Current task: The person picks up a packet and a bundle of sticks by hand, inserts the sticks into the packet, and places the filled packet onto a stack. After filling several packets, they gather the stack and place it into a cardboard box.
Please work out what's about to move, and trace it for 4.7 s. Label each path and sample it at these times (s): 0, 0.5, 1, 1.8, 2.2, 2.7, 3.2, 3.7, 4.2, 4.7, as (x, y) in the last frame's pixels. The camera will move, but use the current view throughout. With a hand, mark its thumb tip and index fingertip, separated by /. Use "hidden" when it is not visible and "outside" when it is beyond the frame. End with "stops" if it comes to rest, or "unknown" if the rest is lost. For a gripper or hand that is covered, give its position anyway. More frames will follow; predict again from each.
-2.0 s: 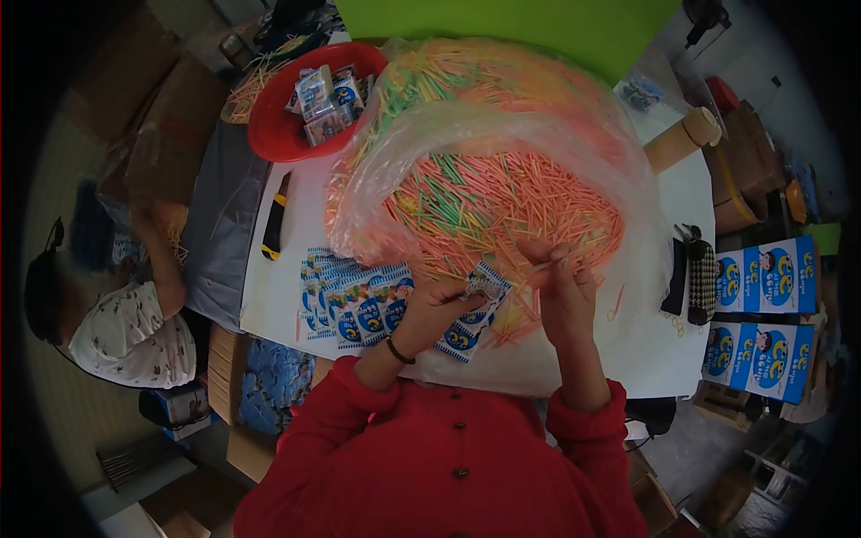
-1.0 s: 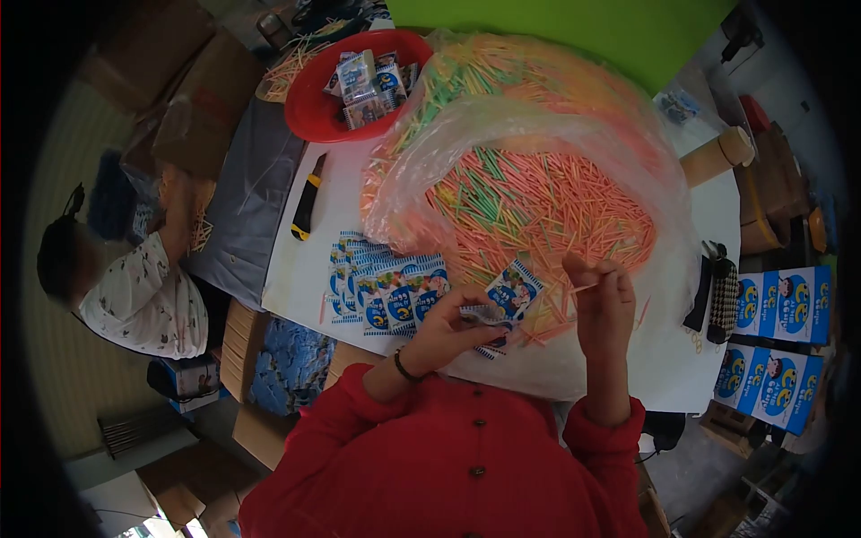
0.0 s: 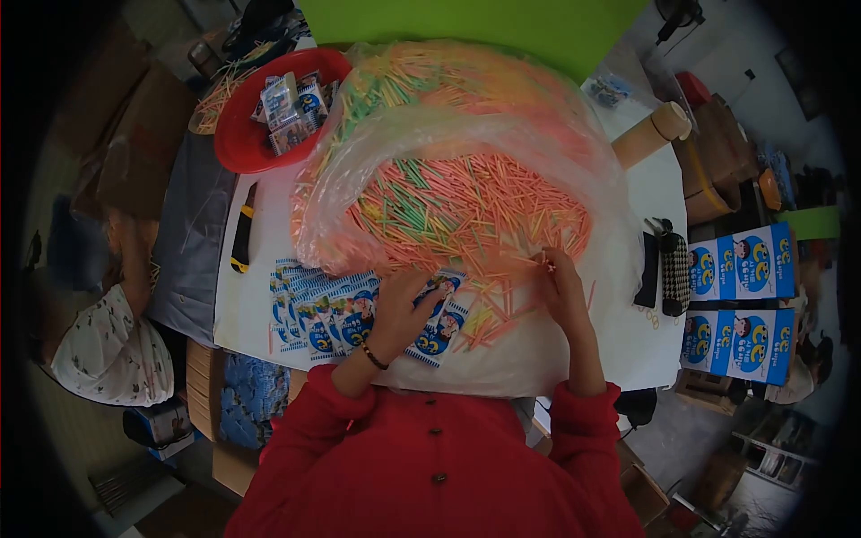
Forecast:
blue and white candy packet: (435, 295) (437, 285) (435, 283) (422, 279) (422, 275) (429, 292) (428, 289) (426, 286) (432, 292) (430, 268)
bundle of pink and yellow sticks: (541, 261) (565, 247) (524, 233) (514, 273) (520, 256) (470, 261) (492, 266) (506, 264) (500, 265) (517, 256)
left hand: (442, 296)/(434, 284) (439, 290)/(437, 279) (434, 290)/(439, 278) (421, 280)/(430, 267) (414, 274)/(425, 269) (421, 283)/(433, 282) (421, 286)/(432, 279) (415, 277)/(427, 271) (435, 289)/(442, 286) (425, 271)/(430, 268)
right hand: (541, 274)/(540, 260) (566, 245)/(563, 233) (513, 246)/(517, 226) (496, 279)/(495, 268) (523, 248)/(516, 246) (451, 294)/(468, 267) (476, 283)/(484, 274) (499, 268)/(497, 252) (495, 271)/(491, 263) (515, 262)/(507, 257)

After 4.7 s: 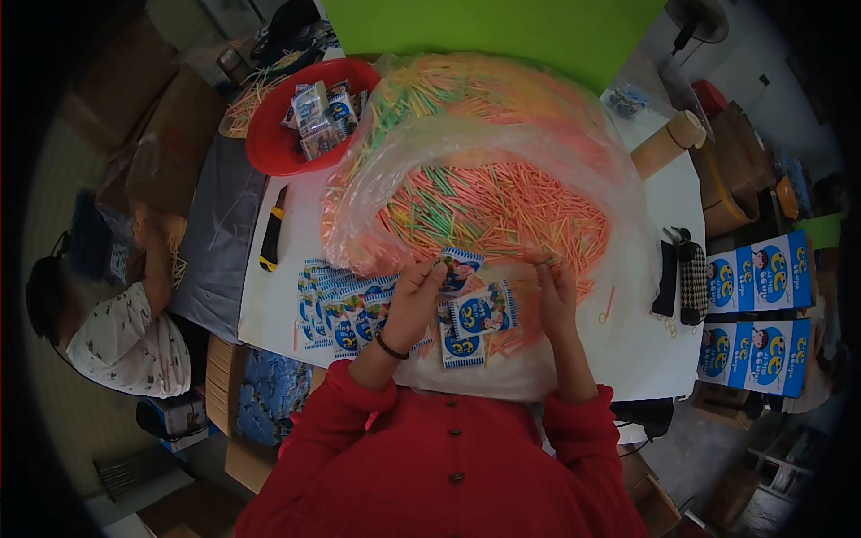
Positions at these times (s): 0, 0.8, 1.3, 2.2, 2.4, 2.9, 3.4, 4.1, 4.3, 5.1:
blue and white candy packet: (456, 270) (455, 275) (476, 288) (468, 290) (468, 295) (403, 319) hidden hidden hidden hidden
blue and white candy packet: hidden (486, 260) (486, 260) (486, 260) (486, 260) (486, 260) (491, 261) (469, 283) (466, 279) (465, 277)
bundle of pink and yellow sticks: (540, 261) (537, 260) (524, 275) (488, 290) hidden hidden hidden hidden hidden hidden
bundle of pink and orange sticks: hidden hidden hidden hidden hidden hidden hidden (568, 226) (556, 245) (549, 236)
left hand: (451, 273)/(456, 270) (445, 275)/(454, 269) (466, 305)/(477, 287) (465, 308)/(477, 290) (464, 310)/(479, 290) (376, 311)/(362, 284) (487, 268)/(471, 252) (467, 283)/(469, 265) (463, 283)/(469, 272) (456, 270)/(470, 269)
right hand: (537, 267)/(530, 262) (527, 268)/(522, 260) (527, 272)/(516, 276) (480, 301)/(472, 277) (473, 319)/(468, 280) (588, 282)/(590, 266) (569, 191)/(564, 174) (559, 228)/(559, 217) (543, 235)/(543, 228) (546, 229)/(542, 229)

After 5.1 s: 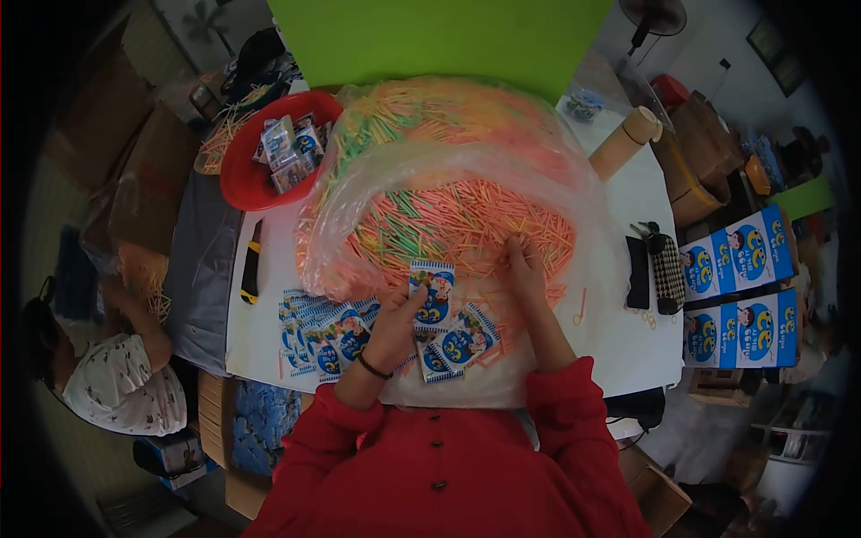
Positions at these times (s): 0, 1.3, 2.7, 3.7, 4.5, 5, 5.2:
blue and white candy packet: (430, 295) (472, 310) (434, 298) (446, 329) (308, 362) (271, 383) (245, 367)
bundle of pink and orange sticks: (514, 246) (496, 270) (524, 260) hidden hidden hidden hidden
single pale orange stick: hidden hidden hidden hidden (417, 265) (221, 125) hidden
left hand: (425, 289)/(438, 286) (464, 308)/(477, 300) (423, 294)/(441, 293) (445, 340)/(455, 319) (340, 372)/(340, 349) (305, 389)/(303, 371) (286, 372)/(277, 355)
right hand: (510, 240)/(507, 240) (509, 258)/(493, 250) (523, 259)/(516, 255) (449, 341)/(435, 308) (434, 268)/(433, 258) (221, 136)/(227, 114) (299, 200)/(293, 194)

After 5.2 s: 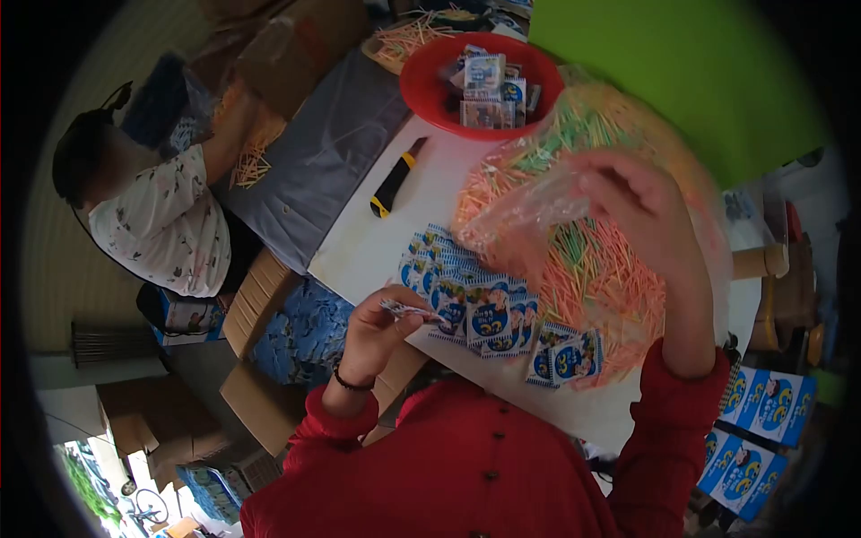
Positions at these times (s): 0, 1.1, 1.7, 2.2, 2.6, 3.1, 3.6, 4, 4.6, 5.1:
stack of blue and white packets: (486, 313) (489, 336) (470, 354) (459, 353) (449, 359) (460, 361) (471, 349) (465, 358) (467, 354) (496, 355)
left hand: (424, 323)/(426, 302) (475, 371)/(468, 313) (465, 378)/(463, 352) (454, 372)/(451, 320) (448, 368)/(438, 320) (461, 387)/(447, 328) (473, 390)/(432, 309) (454, 376)/(439, 317) (457, 393)/(444, 310) (477, 367)/(489, 338)
right hand: (588, 181)/(577, 167) (502, 358)/(526, 318) (477, 371)/(514, 328) (454, 377)/(484, 338) (456, 378)/(462, 337) (462, 385)/(475, 331) (464, 374)/(483, 322) (457, 380)/(482, 316) (460, 372)/(493, 315) (467, 360)/(481, 326)

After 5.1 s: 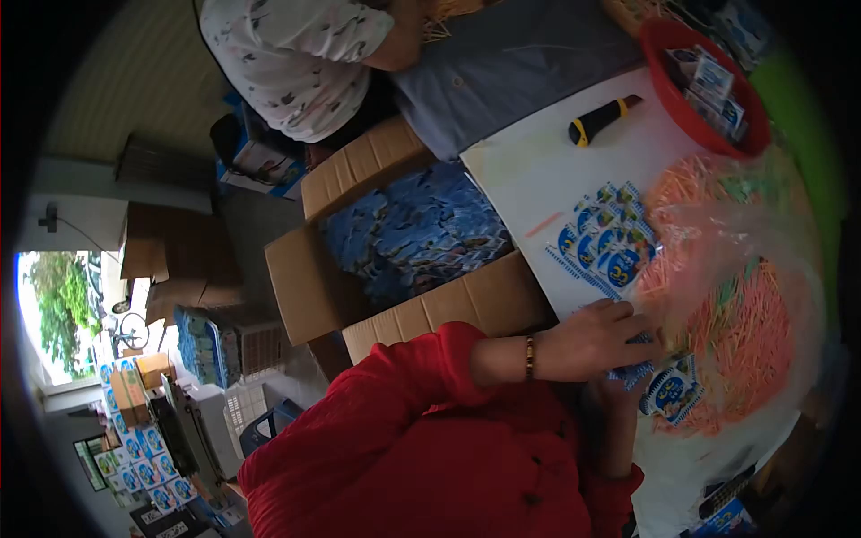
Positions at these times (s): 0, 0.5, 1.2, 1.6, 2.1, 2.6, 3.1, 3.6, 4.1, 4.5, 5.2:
blue and white candy packet: (673, 393) (673, 393) (673, 393) (673, 393) (673, 393) (673, 393) (673, 393) (673, 393) (673, 393) (673, 393) (690, 408)
stack of blue and white packets: (632, 360) (379, 266) (368, 263) hidden hidden hidden hidden hidden hidden hidden hidden
stack of blue and white packets: (605, 242) (605, 242) (605, 242) (608, 236) (618, 285) (617, 275) (611, 287) (370, 273) (382, 259) hidden hidden
left hand: (613, 363)/(655, 339) (390, 261)/(374, 241) (381, 256)/(348, 228) (617, 236)/(591, 181) (626, 313)/(641, 257) (620, 297)/(658, 229) (601, 311)/(628, 232) (366, 267)/(355, 262) (394, 273)/(385, 266) (513, 238)/(507, 220) (696, 407)/(709, 387)
right hand: (589, 349)/(622, 321) (583, 372)/(665, 329) (612, 340)/(619, 323) (630, 287)/(644, 277) (633, 304)/(678, 276) (622, 299)/(668, 254) (597, 299)/(636, 266) (550, 338)/(603, 276) (522, 360)/(527, 326) (569, 408)/(575, 390) (694, 456)/(699, 455)

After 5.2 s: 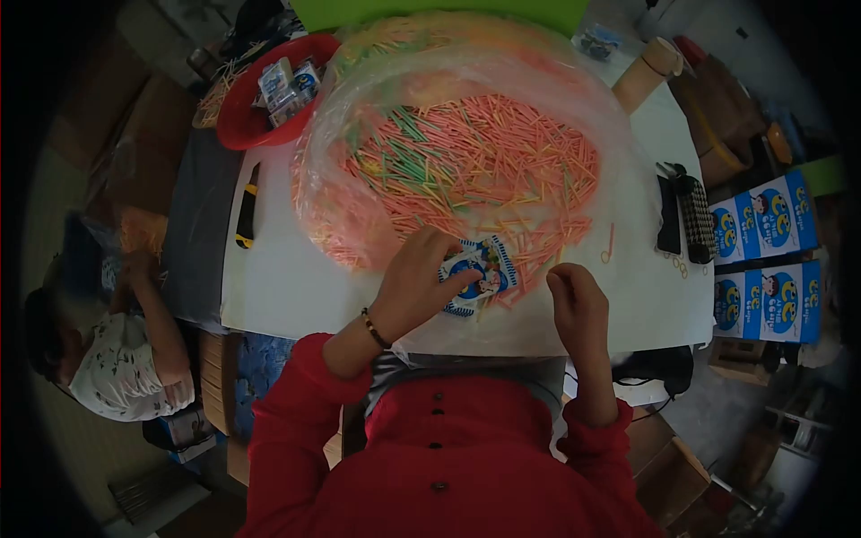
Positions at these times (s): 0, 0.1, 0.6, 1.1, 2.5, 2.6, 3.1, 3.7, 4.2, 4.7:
blue and white candy packet: (478, 272) (481, 271) (466, 276) (440, 269) (461, 223) (487, 230) (460, 250) (417, 180) (405, 168) (415, 183)
bundle of pink sticks: hidden hidden hidden hidden (522, 184) (502, 179) hidden hidden hidden hidden
pair of long pink sticks: hidden hidden hidden hidden hidden hidden hidden (484, 164) (444, 164) (340, 238)
left hand: (469, 270)/(455, 246) (473, 271)/(460, 251) (437, 266)/(442, 243) (417, 266)/(422, 253) (450, 210)/(472, 199) (479, 223)/(499, 217) (461, 254)/(479, 262) (423, 196)/(418, 169) (415, 178)/(399, 148) (286, 195)/(305, 195)
right hand: (554, 281)/(558, 275) (571, 271)/(574, 265) (564, 167)/(557, 151) (544, 102)/(538, 92) (546, 159)/(531, 159) (520, 159)/(503, 161) (512, 171)/(510, 190) (491, 176)/(484, 195) (460, 179)/(455, 203) (382, 263)/(386, 289)

